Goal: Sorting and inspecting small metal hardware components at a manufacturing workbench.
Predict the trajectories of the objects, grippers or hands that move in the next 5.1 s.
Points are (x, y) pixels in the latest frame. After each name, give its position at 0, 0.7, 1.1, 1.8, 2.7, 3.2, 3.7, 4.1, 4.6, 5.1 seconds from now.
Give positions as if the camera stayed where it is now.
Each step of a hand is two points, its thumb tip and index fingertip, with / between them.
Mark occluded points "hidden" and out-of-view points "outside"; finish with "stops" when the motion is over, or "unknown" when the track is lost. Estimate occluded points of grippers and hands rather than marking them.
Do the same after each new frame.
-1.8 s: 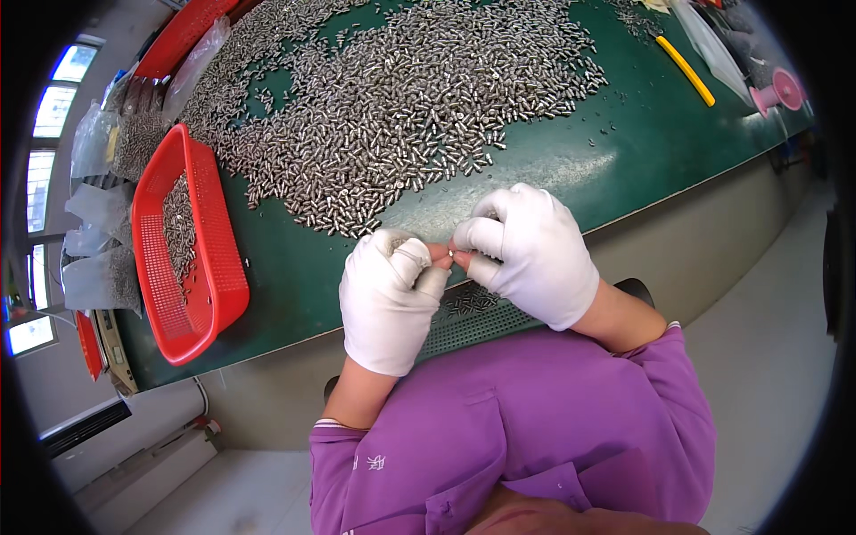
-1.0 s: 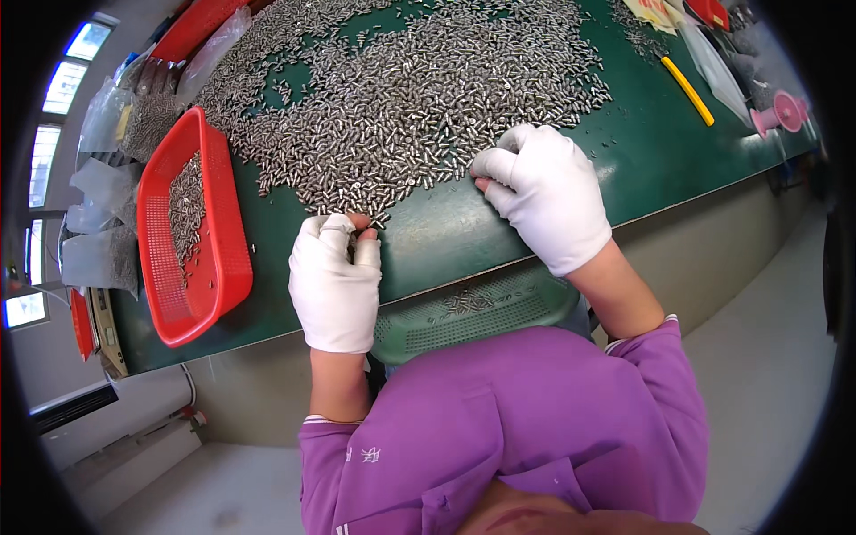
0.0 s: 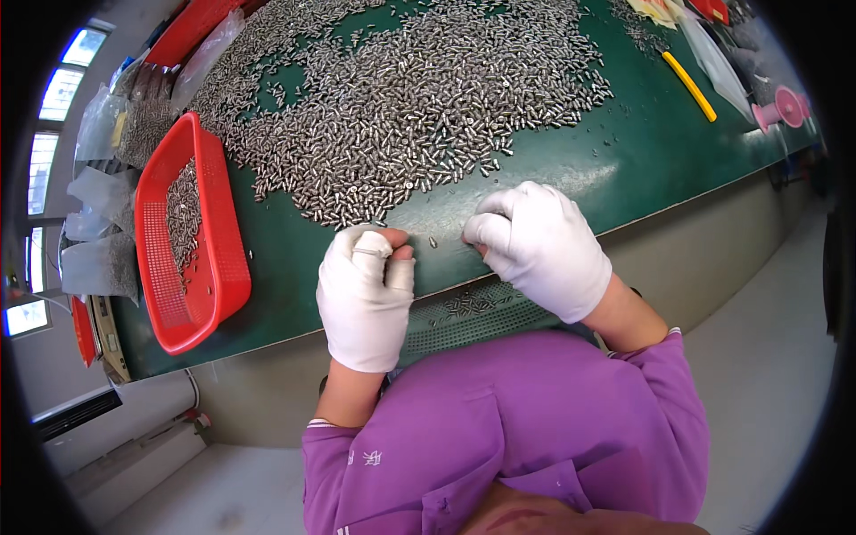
small silver metal sleeve: (432, 242) (437, 243) (458, 243) (468, 237) (462, 238) (460, 236) (458, 247) (472, 277) hidden hidden
left hand: (402, 248)/(401, 239) (429, 252)/(421, 248) (450, 252)/(440, 250) (452, 255)/(443, 250) (453, 248)/(443, 239) (453, 246)/(442, 242) (448, 252)/(439, 248) (459, 285)/(446, 283) (418, 256)/(410, 248) (443, 231)/(439, 221)
right hand: (482, 241)/(478, 236) (468, 245)/(470, 233) (477, 240)/(485, 232) (484, 247)/(494, 241) (476, 235)/(484, 226) (477, 235)/(483, 229) (470, 247)/(473, 237) (484, 270)/(484, 259) (472, 220)/(450, 206) (507, 194)/(497, 183)

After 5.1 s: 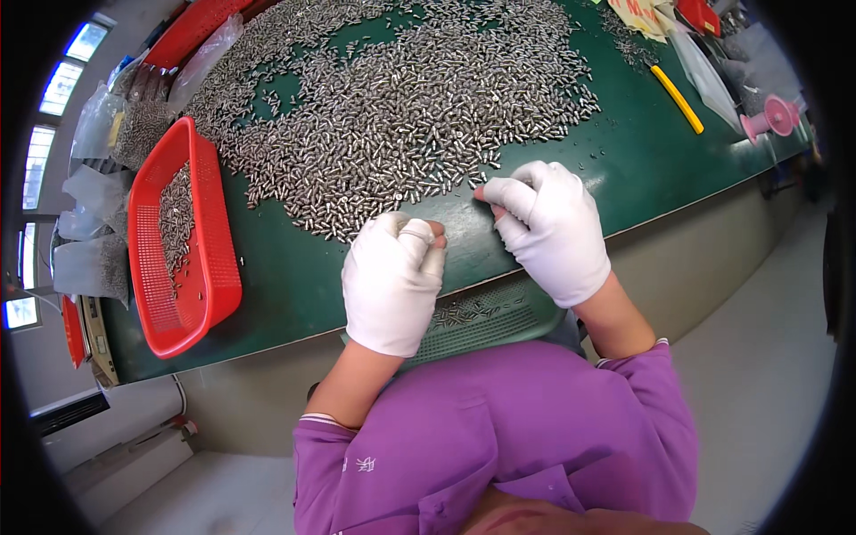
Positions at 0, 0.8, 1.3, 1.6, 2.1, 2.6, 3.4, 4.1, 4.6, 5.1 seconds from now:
small silver metal sleeve: hidden hidden hidden hidden hidden hidden hidden (443, 225) (446, 238) (444, 253)
left hand: (433, 242)/(429, 232) (479, 202)/(473, 199) (404, 212)/(404, 204) (439, 213)/(443, 200) (478, 185)/(471, 173) (422, 212)/(418, 203) (422, 220)/(420, 206) (429, 235)/(426, 218) (435, 242)/(432, 227) (432, 254)/(422, 242)
right hand: (495, 206)/(485, 195) (529, 193)/(520, 184) (469, 287)/(458, 221) (526, 237)/(541, 171) (503, 242)/(518, 175) (484, 256)/(483, 191) (584, 155)/(595, 140) (463, 222)/(469, 209) (464, 239)/(474, 221) (464, 254)/(477, 239)

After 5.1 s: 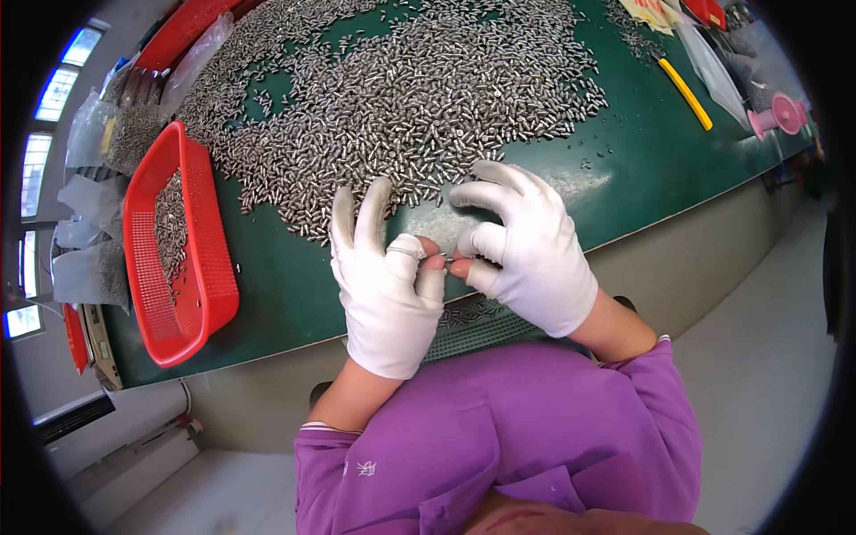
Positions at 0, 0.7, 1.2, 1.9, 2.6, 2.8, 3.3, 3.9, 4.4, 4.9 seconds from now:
small silver metal sleeve: (444, 257) (435, 252) (440, 248) (441, 255) (440, 252) (441, 251) hidden hidden (436, 254) (464, 287)
right hand: (465, 259)/(478, 243) (459, 255)/(474, 244) (457, 252)/(466, 242) (454, 254)/(458, 245) (453, 247)/(451, 232) (450, 252)/(452, 239) (451, 261)/(452, 257) (466, 248)/(465, 241) (450, 253)/(442, 242) (468, 283)/(458, 263)

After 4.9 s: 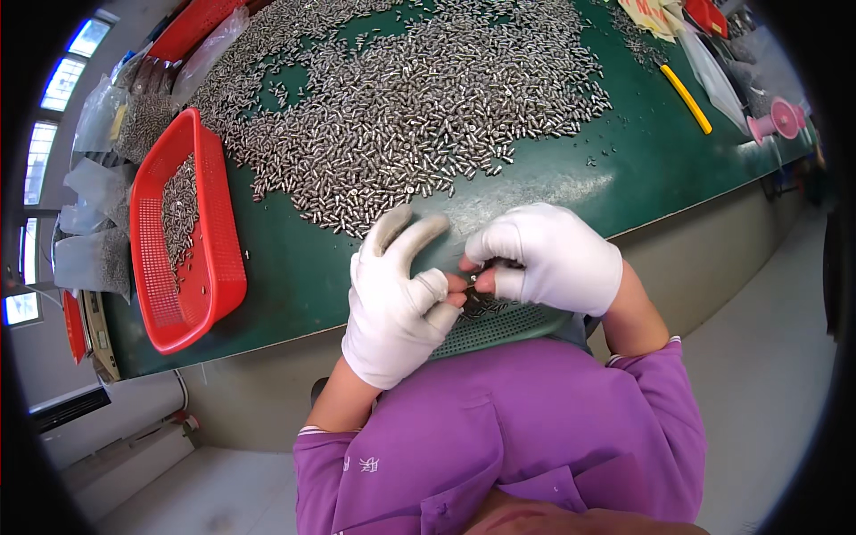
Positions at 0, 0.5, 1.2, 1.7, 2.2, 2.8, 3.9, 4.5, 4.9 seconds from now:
small silver metal sleeve: hidden (427, 198) (447, 245) (445, 246) (460, 260) (454, 259) hidden hidden hidden
left hand: (444, 289)/(439, 282) (419, 209)/(416, 190) (432, 254)/(429, 242) (429, 250)/(422, 245) (430, 254)/(425, 245) (436, 264)/(430, 260) (426, 217)/(424, 209) (430, 216)/(421, 210) (425, 223)/(420, 216)
right hand: (477, 274)/(468, 255) (465, 203)/(468, 193) (477, 241)/(483, 235) (469, 244)/(476, 239) (477, 248)/(469, 240) (478, 253)/(473, 244) (465, 218)/(471, 207) (464, 215)/(468, 204) (456, 216)/(459, 207)

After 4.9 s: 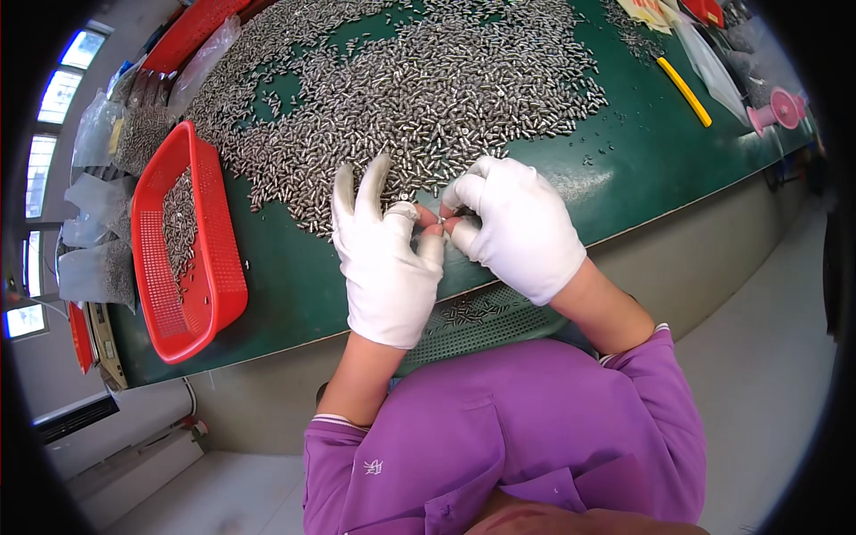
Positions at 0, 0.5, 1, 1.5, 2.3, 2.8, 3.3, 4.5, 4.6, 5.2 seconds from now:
small silver metal sleeve: (441, 221) (467, 279) (468, 286) (468, 286) (468, 286) (468, 286) (468, 286) hidden hidden hidden
small silver metal sleeve: hidden hidden hidden (431, 234) (437, 235) (439, 238) (443, 251) hidden hidden hidden
left hand: (422, 228)/(417, 220) (441, 275)/(435, 265) (410, 215)/(405, 203) (416, 238)/(409, 227) (422, 241)/(415, 232) (422, 245)/(417, 236) (428, 257)/(421, 253) (416, 235)/(416, 226) (417, 240)/(419, 231) (424, 248)/(413, 241)
right hand: (452, 220)/(455, 211) (479, 255)/(474, 250) (451, 205)/(448, 193) (448, 230)/(457, 221) (452, 238)/(458, 231) (453, 236)/(455, 226) (458, 248)/(460, 238) (462, 227)/(458, 224) (463, 229)/(456, 227) (460, 238)/(464, 231)

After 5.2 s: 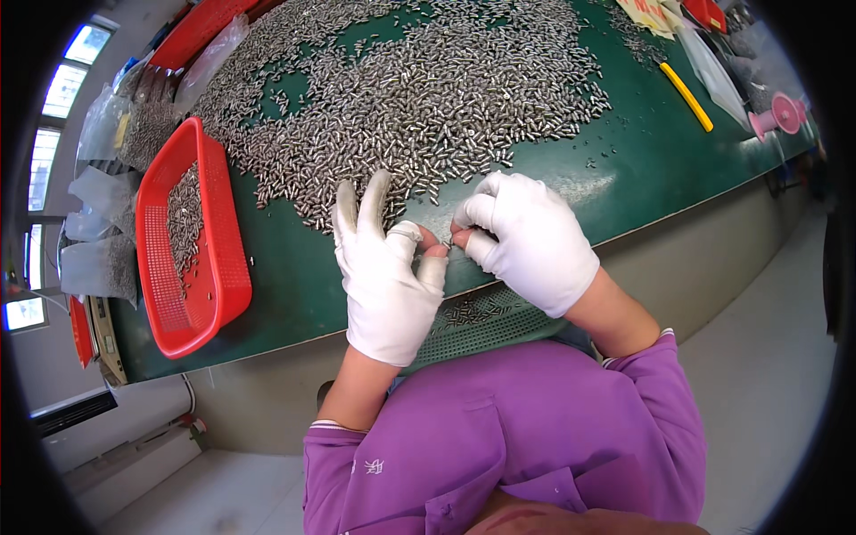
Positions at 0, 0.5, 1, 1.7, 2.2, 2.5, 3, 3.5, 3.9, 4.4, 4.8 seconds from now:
small silver metal sleeve: (447, 245) (448, 248) (440, 260) (450, 268) hidden hidden hidden hidden hidden hidden hidden
small silver metal sleeve: hidden hidden hidden hidden (404, 211) (406, 217) (410, 240) (265, 263) hidden hidden hidden
left hand: (430, 247)/(419, 240) (432, 253)/(426, 242) (426, 262)/(420, 251) (430, 276)/(424, 270) (398, 231)/(385, 214) (406, 225)/(395, 217) (395, 241)/(384, 239) (259, 265)/(257, 267) (418, 267)/(410, 264) (433, 258)/(423, 250) (428, 256)/(419, 247)
right hand: (466, 237)/(470, 231) (460, 250)/(462, 238) (448, 262)/(453, 248) (460, 275)/(461, 256) (444, 210)/(446, 197) (448, 215)/(446, 205) (455, 240)/(454, 232) (455, 241)/(458, 235) (459, 246)/(460, 238) (460, 247)/(463, 235) (452, 250)/(458, 240)

